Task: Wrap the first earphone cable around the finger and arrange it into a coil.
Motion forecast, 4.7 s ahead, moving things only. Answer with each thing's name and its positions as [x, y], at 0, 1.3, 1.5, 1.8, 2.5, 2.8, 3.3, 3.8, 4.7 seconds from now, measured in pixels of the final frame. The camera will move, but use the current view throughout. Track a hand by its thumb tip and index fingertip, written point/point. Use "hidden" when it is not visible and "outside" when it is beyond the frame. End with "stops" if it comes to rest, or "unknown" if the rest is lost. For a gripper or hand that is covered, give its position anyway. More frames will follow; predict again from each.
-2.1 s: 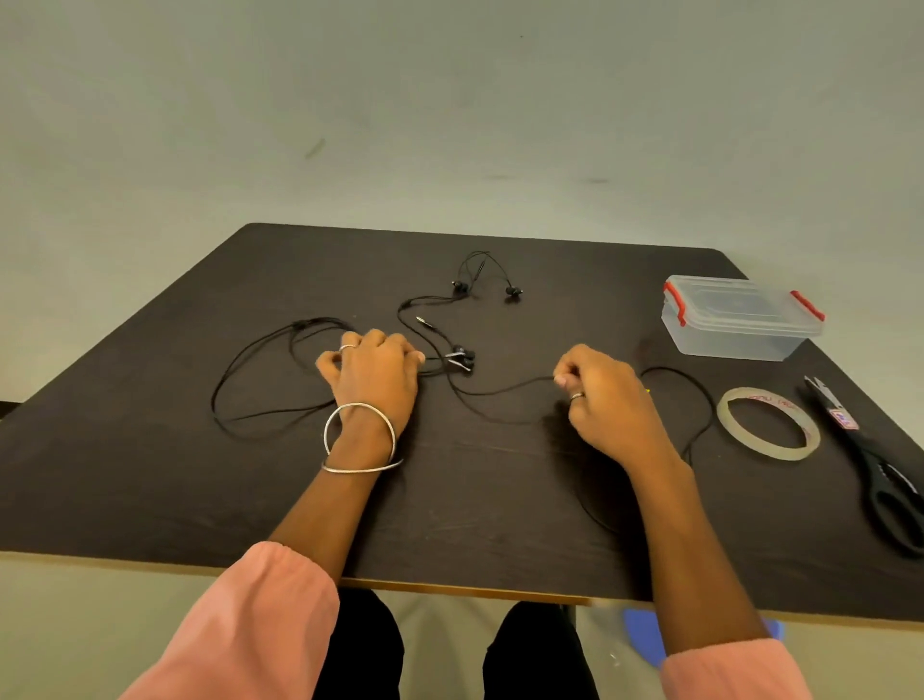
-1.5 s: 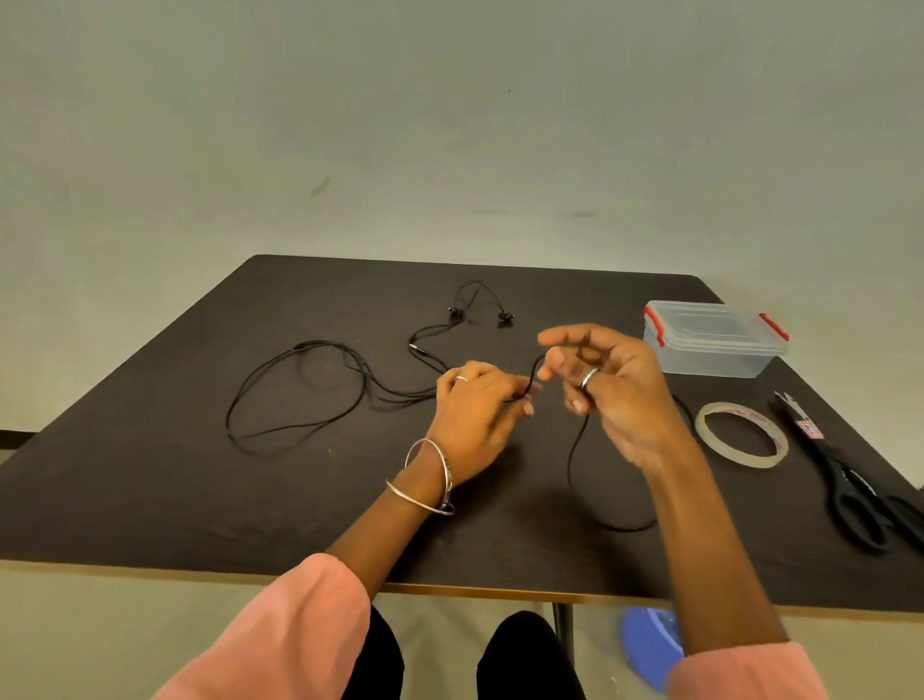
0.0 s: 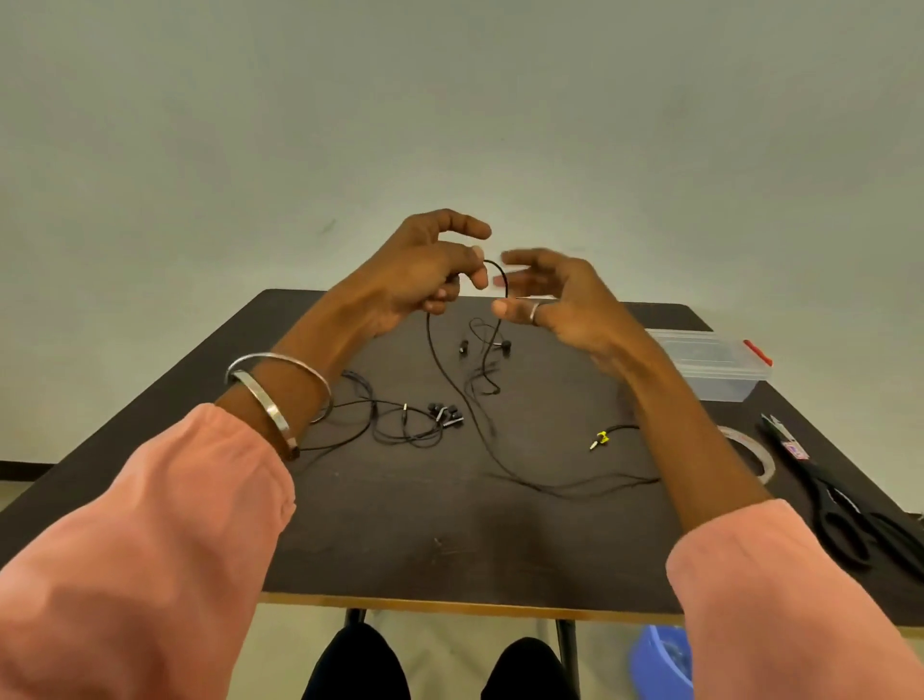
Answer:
black earphones with yellow-tagged plug: [484, 263] [472, 259] [461, 262] [440, 304] [463, 327] [489, 337] [488, 314] [518, 356] [521, 391]
left hand: [473, 257]/[487, 238] [479, 277]/[486, 299] [422, 264]/[414, 271] [412, 271]/[393, 273] [451, 317]/[450, 336] [487, 324]/[482, 347] [430, 310]/[437, 303] [462, 334]/[458, 355] [455, 328]/[464, 353]
right hand: [495, 304]/[497, 268] [535, 227]/[530, 237] [533, 280]/[524, 285] [557, 285]/[549, 289] [567, 393]/[583, 360] [492, 340]/[488, 343] [580, 282]/[568, 291] [631, 326]/[623, 316] [538, 391]/[538, 306]

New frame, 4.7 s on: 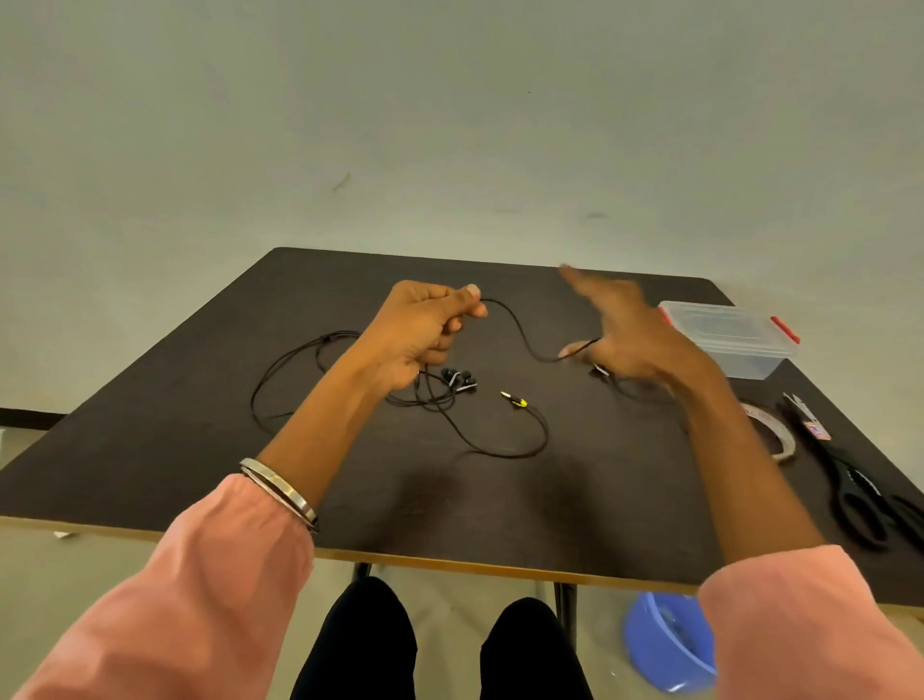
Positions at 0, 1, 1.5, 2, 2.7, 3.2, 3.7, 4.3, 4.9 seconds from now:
black earphones with yellow-tagged plug: [541, 358] [580, 475] [580, 420] [655, 414] [649, 416] [650, 411] [630, 419] [600, 424] [588, 411]
left hand: [476, 289]/[485, 316] [489, 328]/[497, 354] [478, 346]/[489, 370] [508, 361]/[525, 365] [491, 361]/[499, 330] [503, 360]/[526, 358] [482, 349]/[481, 320] [522, 401]/[535, 358] [523, 384]/[554, 375]
right hand: [558, 359]/[562, 271] [507, 373]/[500, 307] [623, 292]/[609, 297] [524, 368]/[509, 350] [512, 377]/[506, 376] [544, 347]/[535, 341] [505, 388]/[500, 387] [562, 327]/[558, 350] [559, 327]/[561, 342]

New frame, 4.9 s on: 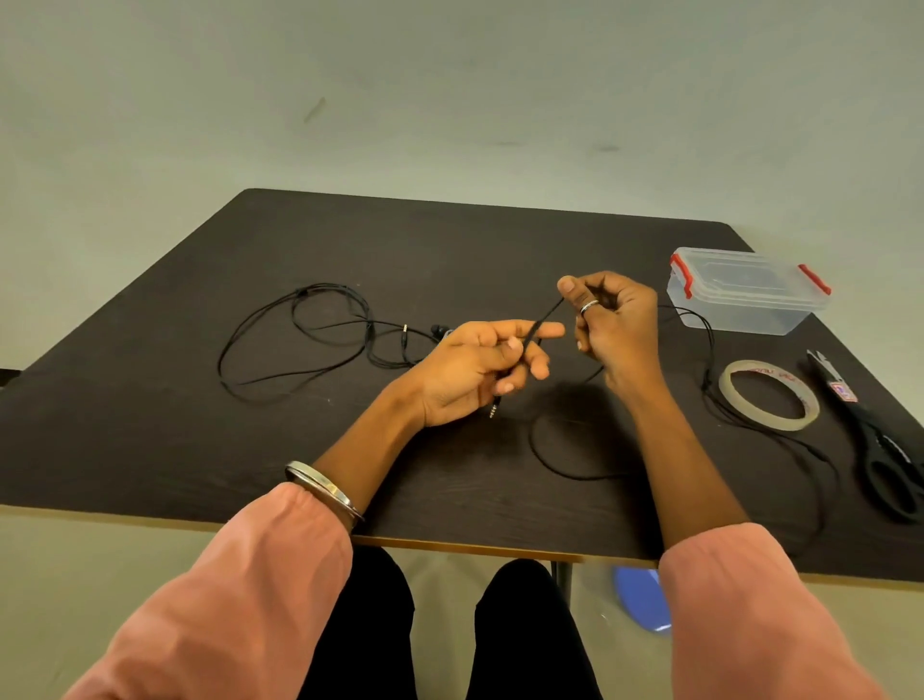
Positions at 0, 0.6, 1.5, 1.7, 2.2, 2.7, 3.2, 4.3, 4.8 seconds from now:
black earphones with yellow-tagged plug: [595, 374] [475, 350] [544, 323] [523, 306] [474, 356] [526, 336] [540, 337] [498, 352] [520, 332]
left hand: [523, 343]/[557, 334] [442, 286]/[450, 268] [519, 335]/[555, 340] [503, 316]/[542, 317] [441, 286]/[447, 265] [509, 336]/[536, 325] [525, 338]/[559, 353] [503, 330]/[530, 330] [505, 314]/[544, 333]
right hand: [564, 278]/[566, 296] [483, 367]/[471, 352] [564, 290]/[566, 282] [557, 294]/[550, 296] [485, 374]/[479, 374] [552, 289]/[552, 282] [600, 276]/[599, 263] [511, 319]/[517, 327] [531, 296]/[535, 302]

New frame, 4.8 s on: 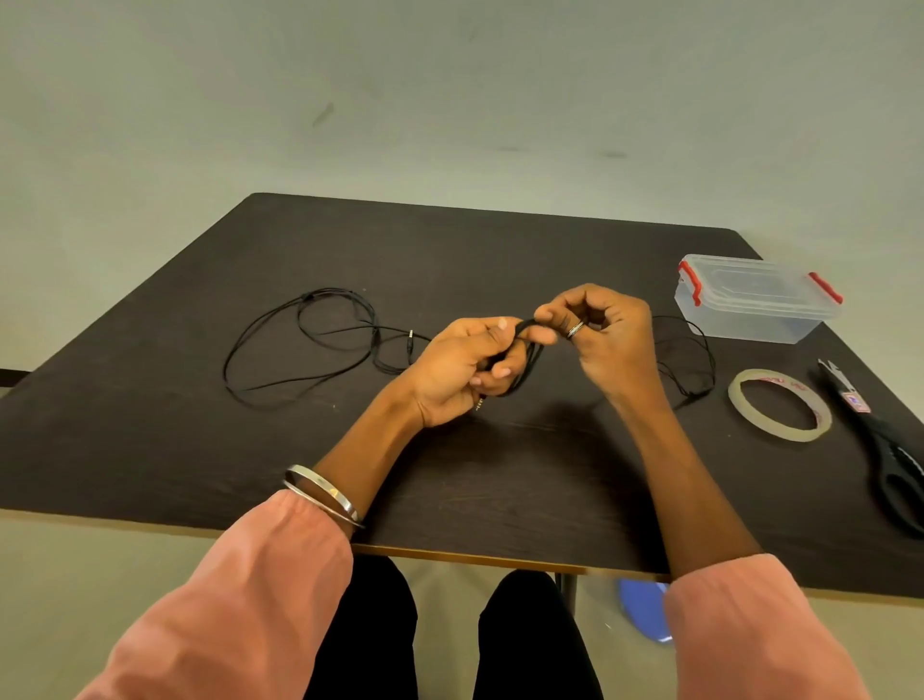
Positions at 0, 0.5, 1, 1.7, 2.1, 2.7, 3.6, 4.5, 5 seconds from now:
black earphones with yellow-tagged plug: [527, 339] [467, 323] [485, 337] [536, 346] [491, 316] [439, 311] [540, 364] [501, 348] [503, 346]
left hand: [512, 322]/[551, 341] [455, 293]/[471, 280] [480, 320]/[496, 314] [529, 345]/[555, 360] [471, 292]/[490, 310] [425, 285]/[445, 268] [539, 359]/[556, 381] [492, 306]/[503, 332] [494, 309]/[510, 334]
right hand: [539, 304]/[543, 309] [490, 371]/[478, 336] [510, 343]/[497, 317] [579, 310]/[560, 291] [562, 311]/[555, 297] [489, 371]/[490, 377] [554, 332]/[542, 324] [515, 337]/[504, 319] [509, 344]/[502, 323]

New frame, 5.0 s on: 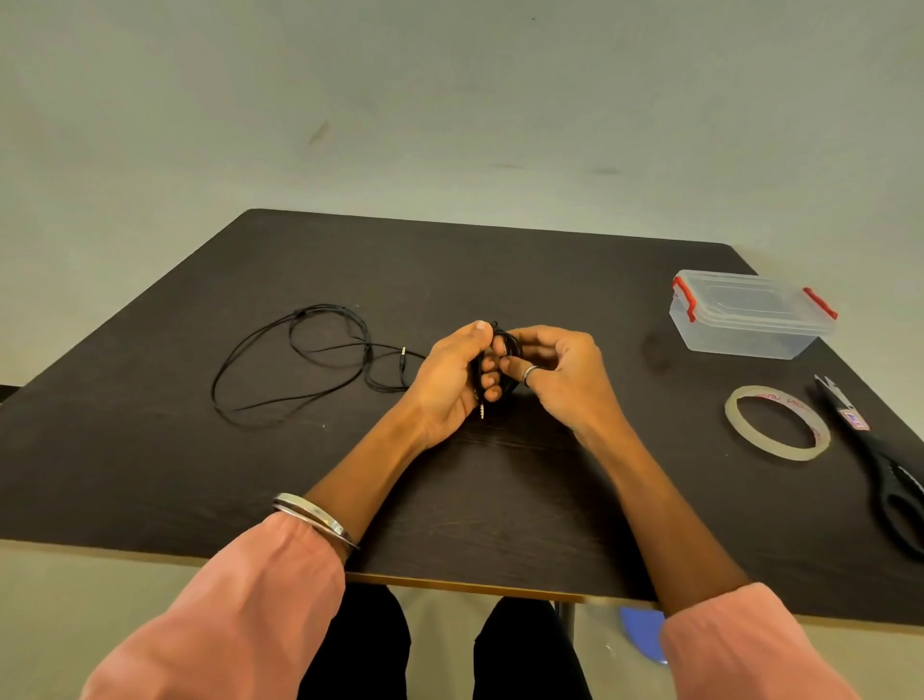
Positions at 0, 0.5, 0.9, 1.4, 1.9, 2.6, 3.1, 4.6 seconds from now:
black earphones with yellow-tagged plug: [497, 364] [490, 350] [497, 374] [499, 367] [505, 371] [515, 376] [508, 378] [503, 366]
left hand: [487, 326]/[503, 352] [473, 319]/[483, 346] [489, 334]/[484, 369] [493, 335]/[491, 368] [500, 339]/[501, 372] [500, 342]/[506, 374] [494, 340]/[494, 366] [495, 345]/[517, 355]
right hand: [503, 361]/[496, 340] [499, 336]/[511, 318] [516, 354]/[495, 332] [515, 358]/[506, 342] [528, 345]/[514, 345] [531, 348]/[512, 345] [514, 378]/[502, 368] [531, 344]/[516, 332]

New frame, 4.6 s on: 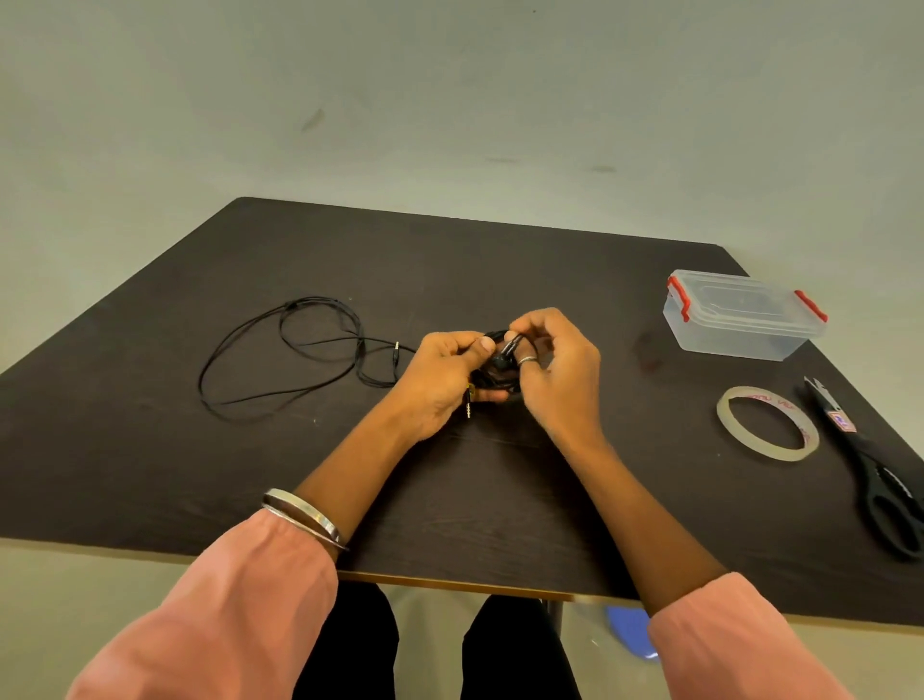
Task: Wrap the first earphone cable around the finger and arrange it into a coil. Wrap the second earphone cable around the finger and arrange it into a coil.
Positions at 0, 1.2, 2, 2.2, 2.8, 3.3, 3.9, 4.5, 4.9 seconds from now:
black earphones with yellow-tagged plug: [498, 364] [500, 360] [493, 349] [488, 348] [512, 364] [602, 385] [604, 397] stops
plain black earphones: [318, 352] [318, 352] [318, 352] [318, 352] [318, 352] [318, 352] [318, 352] [318, 352] [268, 337]
left hand: [491, 341]/[512, 352] [494, 343]/[506, 340] [473, 327]/[489, 323] [469, 327]/[484, 321] [497, 339]/[506, 325] [580, 355]/[577, 355] [569, 347]/[568, 349] [448, 329]/[457, 323] [378, 369]/[381, 352]
right hand: [527, 341]/[512, 329] [531, 349]/[516, 334] [530, 323]/[516, 320] [520, 350]/[522, 323] [525, 361]/[531, 316] [623, 370]/[625, 347] [643, 358]/[624, 350] [532, 365]/[526, 357] [415, 378]/[420, 371]

